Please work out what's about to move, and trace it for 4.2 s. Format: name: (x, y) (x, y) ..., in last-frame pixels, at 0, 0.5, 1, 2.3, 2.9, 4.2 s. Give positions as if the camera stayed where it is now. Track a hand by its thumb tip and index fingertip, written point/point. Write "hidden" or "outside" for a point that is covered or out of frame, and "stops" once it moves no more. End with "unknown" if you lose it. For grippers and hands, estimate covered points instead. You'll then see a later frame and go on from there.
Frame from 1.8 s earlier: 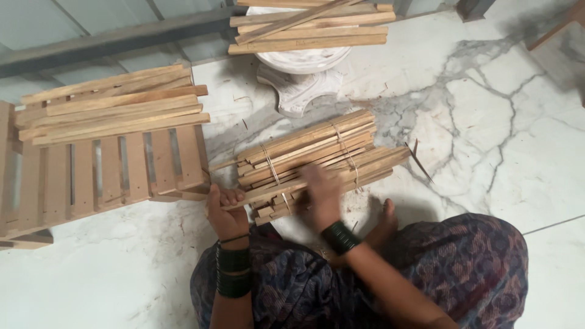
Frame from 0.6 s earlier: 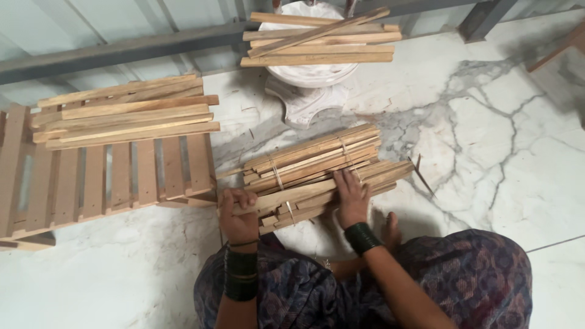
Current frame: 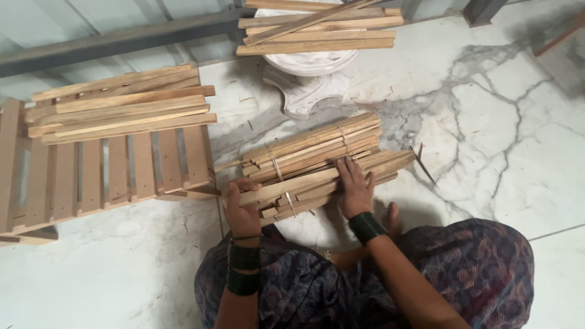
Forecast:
flat wooden slat: (294, 186) (287, 188) stops
left hand: (230, 184)/(247, 181) (223, 189)/(235, 184) stops
right hand: (350, 186)/(340, 155) (334, 193)/(323, 164) (286, 215)/(275, 185) (300, 199)/(286, 171) (286, 210)/(274, 179) (320, 201)/(303, 168)

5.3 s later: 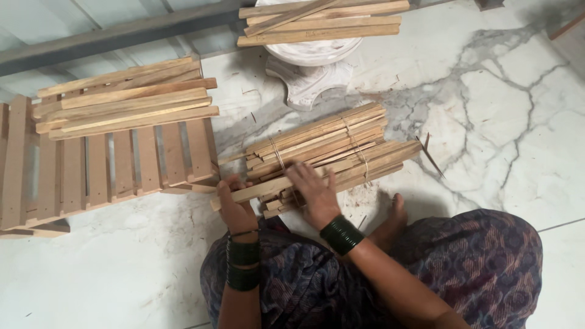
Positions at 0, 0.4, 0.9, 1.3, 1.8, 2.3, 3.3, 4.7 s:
flat wooden slat: (284, 184) (291, 178) (297, 174) (287, 179) (290, 182) (288, 182) stops
left hand: (220, 183)/(234, 177) (228, 177)/(245, 174) (237, 174)/(250, 173) (226, 180)/(245, 185) (234, 177)/(244, 197) (235, 176)/(244, 195) (225, 180)/(235, 198) (225, 181)/(235, 197)
right hand: (311, 200)/(292, 167) (348, 176)/(332, 146) (347, 175)/(334, 146) (310, 195)/(289, 168) (309, 202)/(293, 168) (345, 179)/(330, 149) (343, 176)/(324, 153) (349, 178)/(335, 147)

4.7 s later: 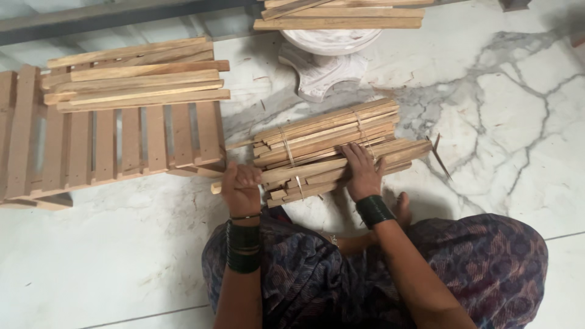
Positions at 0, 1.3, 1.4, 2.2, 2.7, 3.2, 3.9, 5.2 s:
flat wooden slat: (288, 173) (288, 173) (288, 174) (283, 176) (284, 175) (284, 174) (281, 175) (380, 136)
left hand: (230, 167)/(238, 185) (229, 167)/(239, 185) (228, 167)/(238, 185) (222, 168)/(232, 186) (222, 168)/(233, 186) (226, 166)/(236, 184) (223, 167)/(233, 185) (306, 175)/(305, 164)
right hand: (353, 174)/(342, 142) (353, 174)/(341, 144) (348, 179)/(328, 149) (322, 185)/(299, 158) (304, 188)/(291, 161) (344, 177)/(325, 150) (330, 182)/(312, 154) (351, 161)/(351, 139)

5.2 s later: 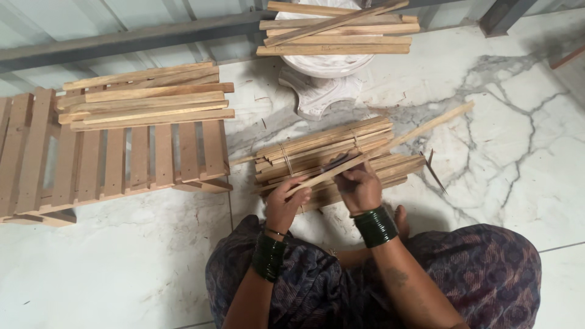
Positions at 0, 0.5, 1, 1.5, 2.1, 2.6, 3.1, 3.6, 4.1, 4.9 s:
flat wooden slat: (377, 151) (303, 188) (288, 183) (279, 193) stops
small dark sandpaper piece: (340, 164) (340, 196) (335, 185) (274, 195) (261, 193) hidden hidden hidden hidden hidden
left hand: (306, 189)/(304, 179) (243, 187)/(254, 194) (235, 192)/(257, 184) (232, 201)/(252, 202) (215, 199)/(239, 202) (226, 193)/(246, 201) (222, 191)/(241, 201) (222, 192)/(241, 202) (216, 193)/(234, 203) (217, 190)/(233, 201)
right hand: (349, 175)/(349, 154) (349, 198)/(342, 184) (347, 189)/(335, 173) (289, 219)/(267, 197) (271, 223)/(256, 197) (293, 194)/(282, 176) (319, 187)/(304, 161) (329, 187)/(308, 162) (305, 197)/(280, 174) (328, 182)/(307, 159)

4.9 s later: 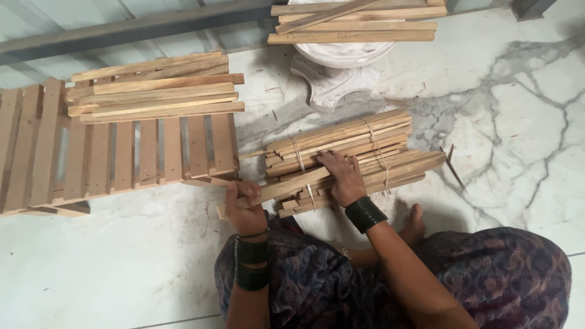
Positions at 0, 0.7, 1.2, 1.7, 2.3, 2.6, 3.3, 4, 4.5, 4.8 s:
small dark sandpaper piece: hidden hidden (336, 155) (323, 159) (309, 163) hidden hidden hidden hidden (323, 167)
right hand: (340, 178)/(319, 154) (342, 181)/(326, 153) (348, 180)/(327, 153) (338, 183)/(314, 158) (329, 186)/(306, 162) (336, 183)/(319, 157) (337, 179)/(315, 157) (342, 184)/(316, 160) (340, 183)/(327, 163) (333, 189)/(315, 170)

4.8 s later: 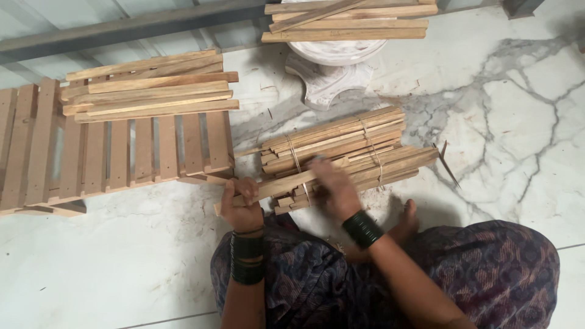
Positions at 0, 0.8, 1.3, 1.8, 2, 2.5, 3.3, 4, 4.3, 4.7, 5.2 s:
flat wooden slat: (284, 185) (289, 182) (287, 183) (291, 180) (297, 181) (295, 182) (286, 186) (295, 184) (287, 188) stops
small dark sandpaper piece: (318, 164) (345, 159) (311, 163) (306, 161) (342, 149) (331, 160) (310, 178) (331, 175) (297, 176) (314, 172) (336, 167)
thin pointed wooden stick: hidden hidden hidden hidden (386, 127) (403, 127) stops
left hand: (226, 183)/(243, 197) (232, 179)/(249, 193) (229, 180)/(243, 191) (236, 175)/(251, 187) (251, 181)/(261, 186) (241, 179)/(256, 186) (234, 184)/(246, 188) (255, 189)/(267, 183) (246, 186)/(255, 180) (245, 187)/(257, 184) (248, 188)/(259, 187)
right hand: (328, 186)/(310, 168) (355, 176)/(338, 152) (323, 174)/(303, 159) (318, 165)/(294, 167) (344, 165)/(332, 156) (350, 171)/(323, 158) (335, 189)/(308, 176) (330, 175)/(329, 163) (307, 198)/(297, 179) (328, 181)/(314, 169) (345, 178)/(327, 158)

